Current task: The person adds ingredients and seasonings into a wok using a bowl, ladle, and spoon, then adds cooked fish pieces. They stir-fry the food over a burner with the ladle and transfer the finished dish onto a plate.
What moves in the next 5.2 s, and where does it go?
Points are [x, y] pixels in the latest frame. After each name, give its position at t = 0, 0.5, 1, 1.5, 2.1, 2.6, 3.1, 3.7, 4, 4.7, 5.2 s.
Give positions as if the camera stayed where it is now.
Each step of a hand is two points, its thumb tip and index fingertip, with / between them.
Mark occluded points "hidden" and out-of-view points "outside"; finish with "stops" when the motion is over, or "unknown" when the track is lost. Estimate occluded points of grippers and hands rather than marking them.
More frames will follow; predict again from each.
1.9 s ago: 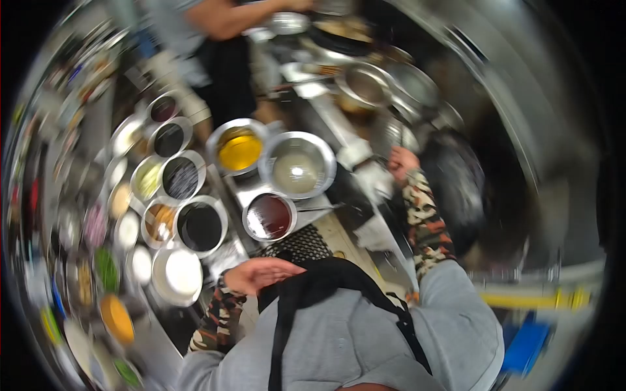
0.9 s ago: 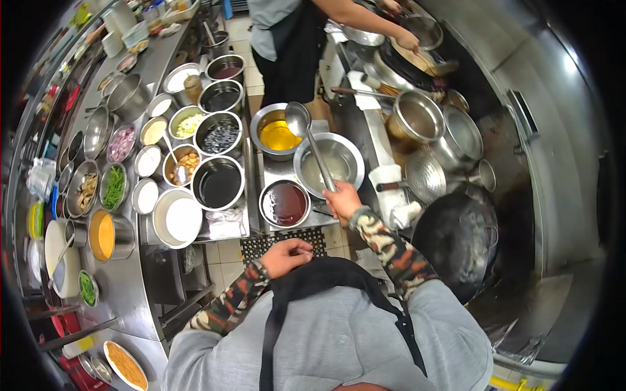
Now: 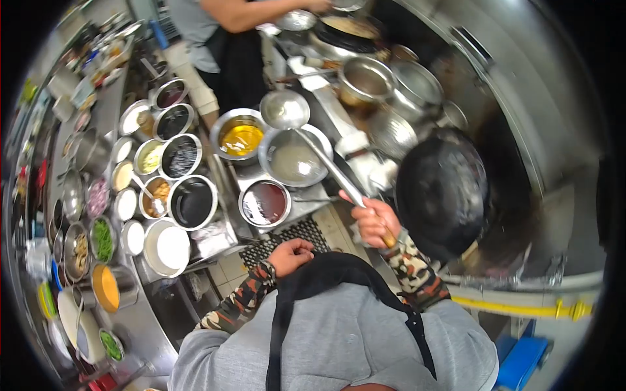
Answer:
long-handled steel ladle: [324, 158] [453, 236] [459, 243] [443, 239] [433, 256] hidden hidden hidden hidden hidden hidden
small steel bowl: hidden hidden hidden hidden outside outside [168, 362] [168, 345] [154, 291] [142, 265] [146, 258]
left hand: [311, 258]/[313, 250] [376, 288]/[379, 264] [375, 275]/[382, 257] [325, 286]/[319, 278] [270, 339]/[264, 341] [208, 362]/[208, 359] [175, 380]/[180, 371] [161, 365]/[165, 366] [139, 318]/[144, 320] [139, 284]/[145, 287] [136, 280]/[141, 287]
right hand: [366, 202]/[346, 196] [444, 291]/[452, 275] [444, 303]/[454, 288] [445, 299]/[452, 280] [428, 281]/[442, 258] [271, 329]/[253, 313] [187, 269]/[181, 256] [159, 193]/[162, 191] [160, 184]/[159, 182] [158, 194]/[161, 192] [162, 191]/[162, 189]

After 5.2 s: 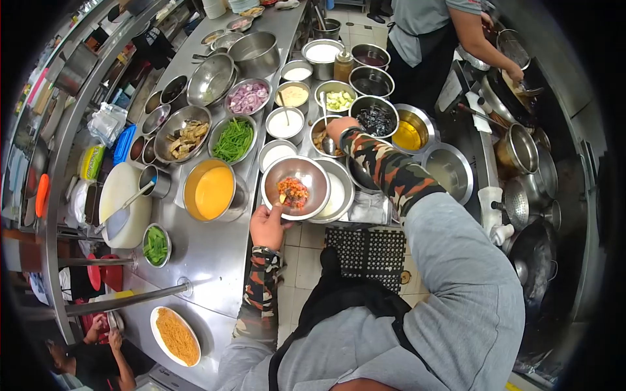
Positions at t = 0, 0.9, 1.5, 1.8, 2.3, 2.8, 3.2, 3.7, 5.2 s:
long-handled steel ladle: hidden [517, 306] [515, 339] [520, 329] [522, 327] [523, 327] [521, 293] [453, 143] [529, 302]
small steel bowl: [295, 188] [561, 300] [559, 332] [560, 340] [564, 334] [566, 334] [470, 222] [200, 280] hidden
left hand: [279, 205]/[279, 215] [521, 237]/[516, 238] [530, 274]/[532, 270] [533, 276]/[532, 272] [534, 262]/[533, 257] [535, 265]/[534, 259] [434, 238]/[434, 227] [215, 300]/[221, 298] [491, 301]/[498, 295]
right hand: [338, 135]/[337, 134] [494, 339]/[506, 338] [484, 372]/[492, 367] [492, 357]/[498, 352] [493, 358]/[499, 353] [494, 358]/[501, 352] [490, 345]/[496, 331] [460, 193]/[455, 187] [517, 341]/[517, 329]

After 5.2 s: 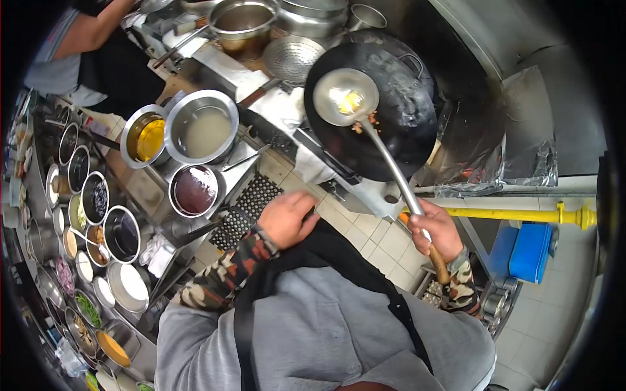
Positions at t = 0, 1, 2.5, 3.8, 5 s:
long-handled steel ladle: [384, 154] [421, 101] [426, 104] [211, 134] [414, 100]
left hand: [315, 215]/[316, 201] [395, 137]/[388, 130] [276, 189]/[278, 187] [176, 227]/[176, 212] [241, 201]/[242, 189]
right hand: [413, 220]/[403, 199] [429, 145]/[431, 133] [430, 155]/[437, 140] [241, 157]/[232, 160] [417, 141]/[419, 135]

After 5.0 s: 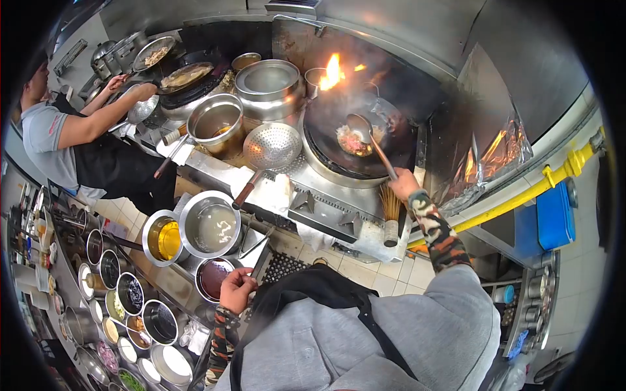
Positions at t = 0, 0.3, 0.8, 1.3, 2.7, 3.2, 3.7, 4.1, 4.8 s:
long-handled steel ladle: [377, 149] [376, 148] [350, 146] [217, 239] [383, 146] [376, 141] [378, 153] [371, 135] [377, 152]
left hand: [253, 282]/[252, 272] [253, 278]/[251, 268] [229, 296]/[228, 287] [197, 318]/[198, 309] [293, 271]/[292, 262] [283, 230]/[282, 216] [321, 199]/[323, 188] [370, 174]/[361, 177] [362, 176]/[350, 176]
right hand: [392, 184]/[393, 177] [387, 180]/[388, 175] [359, 187]/[358, 183] [237, 255]/[237, 248] [393, 177]/[393, 179] [391, 173]/[391, 168] [408, 192]/[405, 174] [390, 168]/[391, 156] [406, 191]/[403, 174]

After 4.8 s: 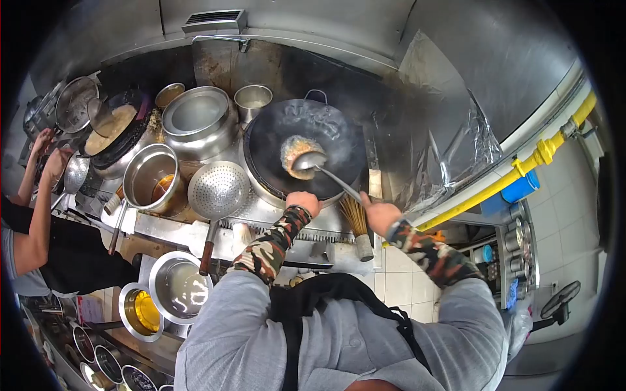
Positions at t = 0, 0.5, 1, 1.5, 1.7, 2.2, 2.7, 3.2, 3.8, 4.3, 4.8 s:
long-handled steel ladle: [335, 179] [331, 168] [330, 163] [332, 172] [330, 180] [339, 166] [339, 147] [325, 154] [338, 169] [332, 174] [337, 175]
left hand: [323, 205]/[310, 207] [321, 203]/[307, 207] [320, 204]/[307, 206] [292, 260]/[284, 249] [285, 271]/[277, 261] [278, 272]/[273, 265] [287, 273]/[284, 266] [273, 270]/[273, 262] [274, 286]/[271, 275] [276, 287]/[273, 276] [272, 290]/[270, 278]
right hand: [374, 214]/[367, 195] [370, 198]/[363, 182] [347, 195]/[345, 186] [344, 201]/[340, 198] [344, 208]/[342, 206] [374, 197]/[367, 184] [358, 179]/[358, 171] [348, 185]/[346, 172] [355, 204]/[355, 195] [346, 205]/[343, 203] [366, 213]/[361, 199]

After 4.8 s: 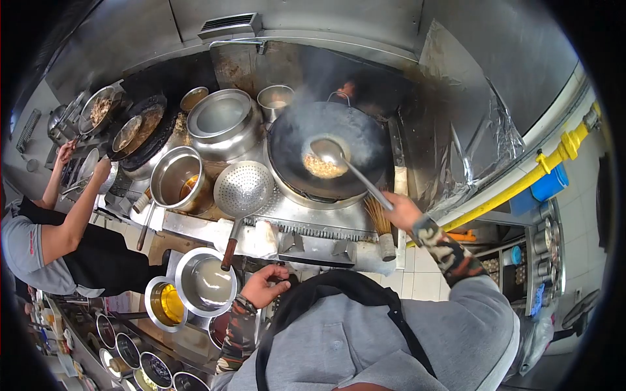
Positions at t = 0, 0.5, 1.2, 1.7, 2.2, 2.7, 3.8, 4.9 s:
long-handled steel ladle: [356, 173] [355, 180] [359, 161] [268, 258] [221, 310] [226, 316] [404, 207] [372, 179]
left hand: [287, 287]/[286, 275] [295, 283]/[295, 271] [314, 320]/[312, 307] [271, 377]/[265, 366] outside outside [311, 357]/[312, 343] [297, 363]/[293, 353]
right hand: [385, 212]/[381, 198] [395, 212]/[386, 194] [385, 200]/[383, 181] [320, 288]/[314, 282] [247, 325]/[246, 322] [249, 330]/[253, 331] [432, 252]/[427, 231] [398, 219]/[393, 202]

